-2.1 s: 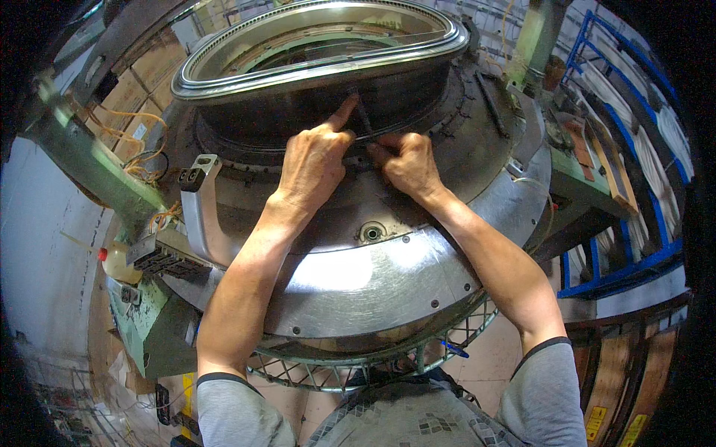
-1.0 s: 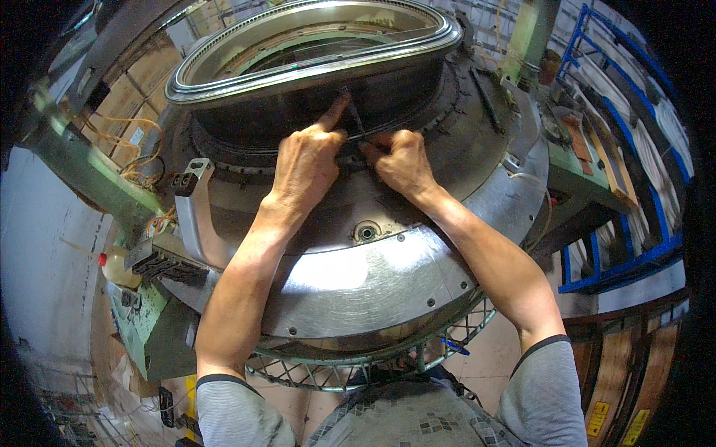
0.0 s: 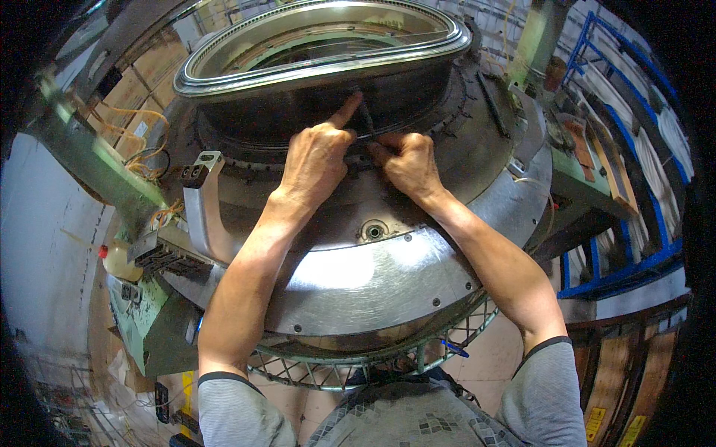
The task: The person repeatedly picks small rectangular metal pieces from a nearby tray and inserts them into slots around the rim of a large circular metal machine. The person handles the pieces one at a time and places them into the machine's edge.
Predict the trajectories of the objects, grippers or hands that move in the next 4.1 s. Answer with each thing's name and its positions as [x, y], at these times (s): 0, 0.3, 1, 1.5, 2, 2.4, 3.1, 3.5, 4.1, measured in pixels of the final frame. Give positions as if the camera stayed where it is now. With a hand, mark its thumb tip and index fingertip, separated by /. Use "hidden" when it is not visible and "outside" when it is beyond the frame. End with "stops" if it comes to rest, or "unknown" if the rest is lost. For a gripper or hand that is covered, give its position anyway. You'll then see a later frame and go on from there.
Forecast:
left hand: [333, 146]/[343, 145] [333, 148]/[346, 144] [330, 147]/[344, 143] [339, 144]/[345, 118] [337, 151]/[339, 148] [330, 135]/[332, 138] [323, 133]/[348, 85] [320, 138]/[331, 126] [341, 131]/[352, 120]
right hand: [375, 147]/[375, 142] [375, 147]/[376, 142] [379, 149]/[374, 144] [372, 149]/[373, 147] [381, 163]/[377, 161] [364, 128]/[368, 125] [368, 115]/[379, 107] [366, 107]/[376, 99] [426, 234]/[440, 222]

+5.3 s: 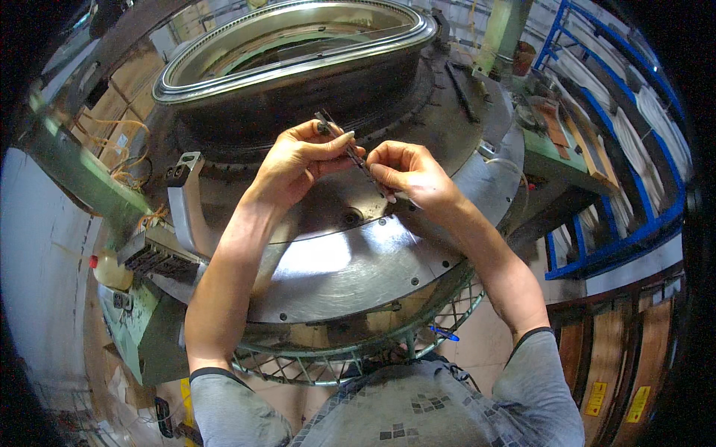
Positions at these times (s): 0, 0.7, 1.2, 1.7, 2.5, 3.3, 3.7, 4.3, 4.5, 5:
bunch of thin metal strips: [358, 160] [336, 141] [331, 116] [344, 107] stops
left hand: [342, 137]/[343, 135] [344, 143]/[340, 136] [336, 119]/[330, 108] [337, 143]/[334, 125] [333, 157]/[338, 132] [333, 156]/[336, 137] [337, 155]/[340, 129] [332, 153]/[338, 133] stops
right hand: [367, 168]/[366, 171] [348, 177]/[348, 174] [350, 147]/[351, 155] [355, 140]/[355, 148] [355, 139]/[352, 140] stops

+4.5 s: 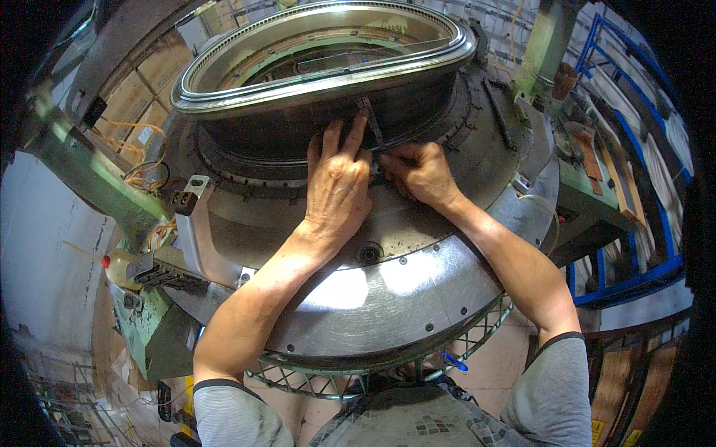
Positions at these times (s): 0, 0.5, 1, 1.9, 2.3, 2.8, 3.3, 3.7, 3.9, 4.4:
left hand: [359, 175]/[364, 153] [355, 177]/[364, 152] [352, 178]/[365, 152] [353, 181]/[362, 164] [354, 178]/[358, 165] [352, 178]/[355, 167] stops

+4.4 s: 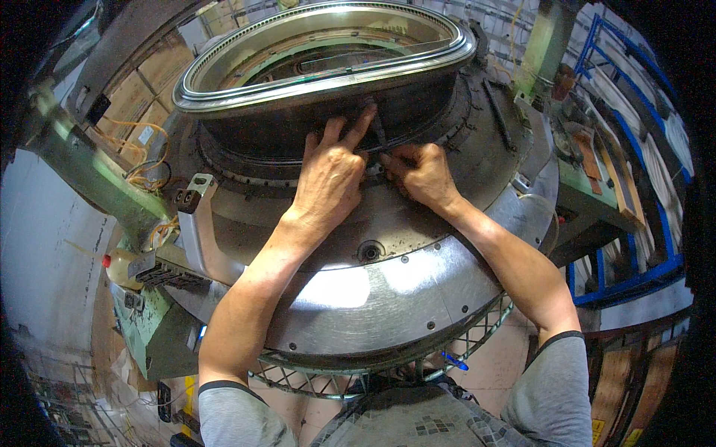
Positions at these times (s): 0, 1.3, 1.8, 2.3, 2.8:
left hand: [348, 175]/[353, 165] [337, 153]/[361, 100] [332, 156]/[335, 147] [326, 156]/[363, 98] [322, 160]/[316, 161]
right hand: [386, 161]/[385, 161] [370, 131]/[373, 132] [369, 126]/[395, 123] [364, 123]/[363, 125] [375, 118]/[365, 115]

